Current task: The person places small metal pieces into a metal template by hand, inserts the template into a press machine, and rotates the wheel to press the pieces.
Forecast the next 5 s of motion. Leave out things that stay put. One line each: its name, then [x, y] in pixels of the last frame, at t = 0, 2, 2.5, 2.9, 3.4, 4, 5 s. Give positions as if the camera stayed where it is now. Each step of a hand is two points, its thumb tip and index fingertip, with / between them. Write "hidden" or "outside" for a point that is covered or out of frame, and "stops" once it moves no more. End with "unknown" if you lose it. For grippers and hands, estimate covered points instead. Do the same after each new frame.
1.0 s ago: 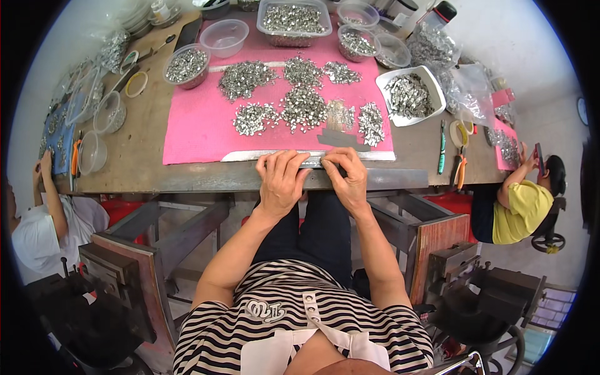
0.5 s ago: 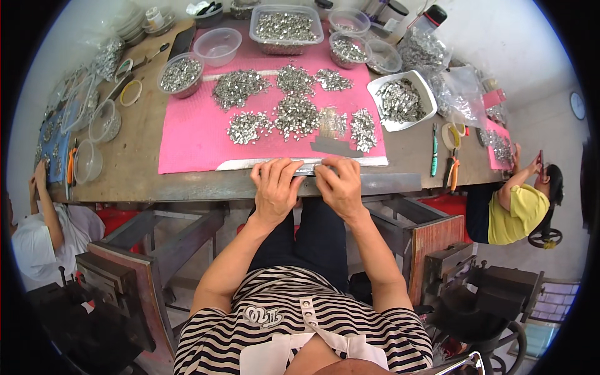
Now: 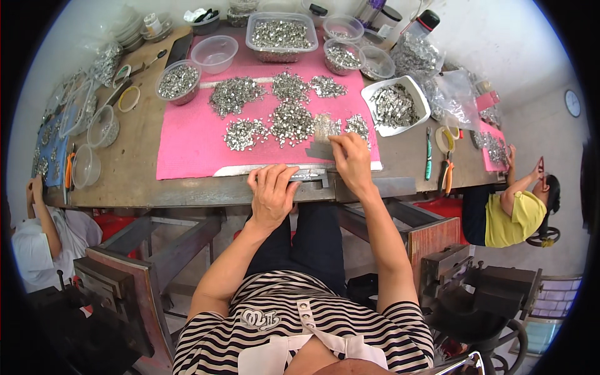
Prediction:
hinged metal template bar: [298, 175] [294, 176] [286, 176] [301, 182] [440, 264] [442, 269] [445, 273]
large dark press handwheel: [491, 347] [491, 347] [491, 347] [491, 347] [491, 347] [491, 347] [481, 356]
left hand: [296, 183]/[294, 168] [297, 183]/[295, 168] [276, 185]/[267, 163] [274, 181]/[272, 166] [437, 242]/[448, 235] [449, 263]/[455, 253] [430, 288]/[453, 263]
right hand: [330, 149]/[329, 142] [315, 173]/[317, 171] [322, 189]/[323, 164] [331, 207]/[340, 183] [426, 289]/[438, 290] [445, 354]/[451, 360] outside

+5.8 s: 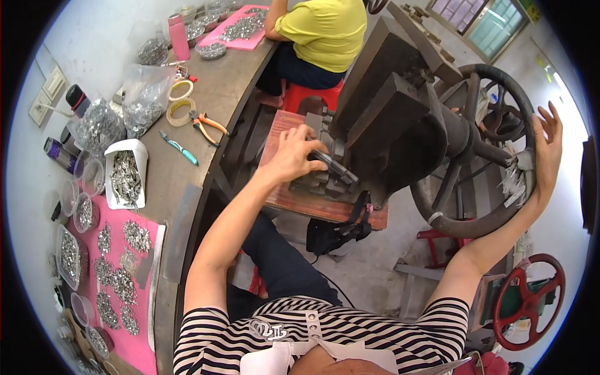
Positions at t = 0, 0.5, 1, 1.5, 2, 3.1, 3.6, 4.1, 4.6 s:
hinged metal template bar: [329, 164] [251, 198] [171, 290] [167, 289] [164, 314] stops
large dark press handwheel: [474, 149] [444, 166] stops
left hand: [321, 166]/[325, 143] [247, 210]/[237, 197] [175, 306]/[162, 303] [164, 300]/[154, 295] [168, 350]/[159, 345] [168, 305]/[146, 309] stops
right hand: [534, 113]/[546, 101] [278, 204]/[270, 172] [178, 272]/[161, 276] [176, 282]/[155, 273] [170, 285]/[153, 275] [121, 214]/[115, 212] [146, 243]/[144, 242] [160, 282]/[157, 280] [160, 279]/[155, 278]

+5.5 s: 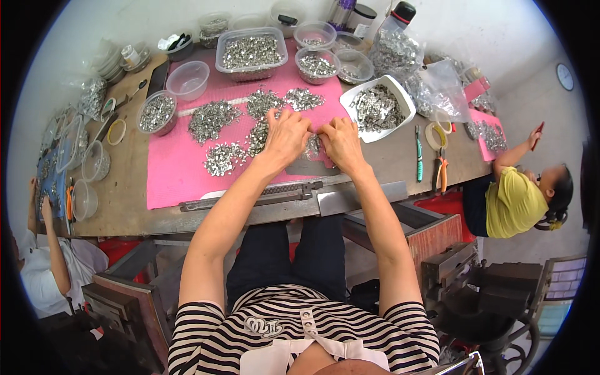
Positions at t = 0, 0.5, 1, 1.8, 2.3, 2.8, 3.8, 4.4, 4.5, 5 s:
left hand: [308, 134]/[308, 128] [313, 132]/[314, 128] [310, 135]/[307, 133] [285, 174]/[285, 170] [285, 183]/[284, 180] [287, 191]/[286, 186] [273, 184]/[274, 179] [278, 185]/[278, 180] [280, 185]/[279, 179] [262, 181]/[250, 162]
right hand: [323, 135]/[323, 131] [329, 138]/[328, 134] [325, 138]/[326, 135] [307, 171]/[307, 168] [305, 180]/[307, 177] [301, 191]/[301, 186] [327, 146]/[327, 142] [297, 193]/[293, 186] [303, 189]/[299, 184] [303, 187]/[307, 177]

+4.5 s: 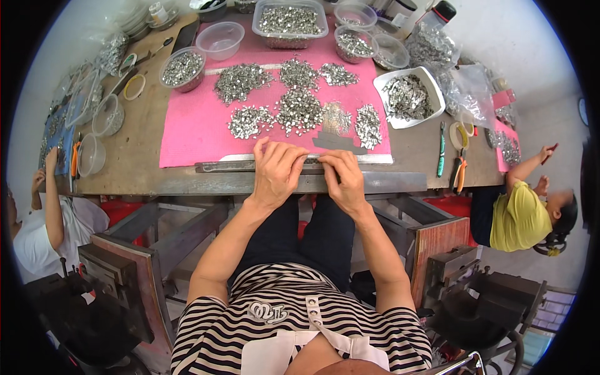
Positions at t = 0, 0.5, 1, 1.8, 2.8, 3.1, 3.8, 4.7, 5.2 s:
left hand: [304, 157]/[304, 150] [285, 150]/[276, 129] [307, 169]/[289, 139] [268, 137]/[265, 133] [273, 154]/[270, 150] [279, 164]/[277, 159] [264, 128]/[263, 123] [263, 145]/[260, 145] [262, 145]/[259, 144]
right hand: [326, 164]/[323, 158] [326, 162]/[332, 153] [325, 161]/[331, 152] [282, 135]/[281, 130] [293, 152]/[294, 149] [292, 163]/[293, 159] [278, 131]/[281, 129] [297, 166]/[298, 161] [283, 130]/[281, 127]

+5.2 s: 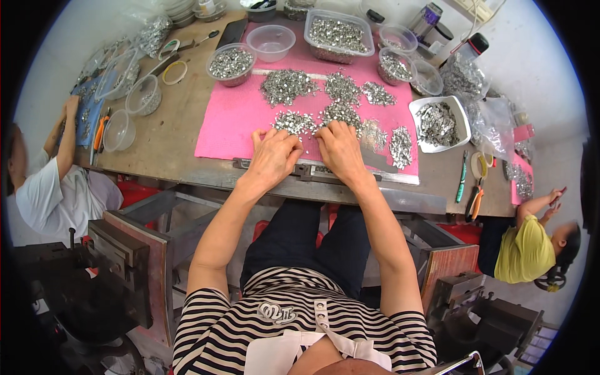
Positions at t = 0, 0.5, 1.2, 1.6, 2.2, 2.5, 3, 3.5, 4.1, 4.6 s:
left hand: [298, 151]/[296, 149] [297, 151]/[296, 149] [322, 173]/[324, 168] [289, 146]/[289, 143] [294, 142]/[296, 139] [294, 145]/[293, 143] [295, 149]/[292, 147] [296, 149]/[293, 147] [304, 153]/[302, 150] [333, 174]/[333, 169]
right hand: [320, 140]/[319, 137] [315, 138]/[318, 135] [336, 175]/[338, 171] [335, 173]/[335, 169] [306, 151]/[309, 146] [335, 163]/[339, 161] [336, 172]/[338, 168] [318, 140]/[315, 135] [345, 152]/[346, 150] [345, 177]/[348, 172]

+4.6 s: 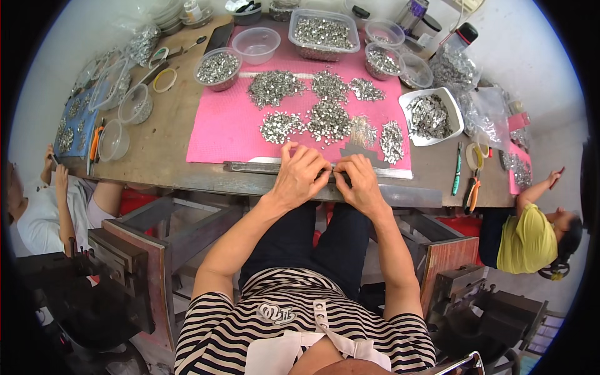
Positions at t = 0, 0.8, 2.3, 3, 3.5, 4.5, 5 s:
left hand: [325, 172]/[324, 167] [291, 133]/[292, 129] [320, 154]/[320, 135] [301, 150]/[300, 144] [307, 145]/[301, 142] [306, 145]/[308, 140] [307, 145]/[308, 140]
right hand: [337, 174]/[339, 169] [306, 134]/[301, 128] [339, 173]/[341, 166] [337, 147]/[334, 142] [340, 151]/[339, 147] [333, 151]/[335, 148] [334, 151]/[336, 148]

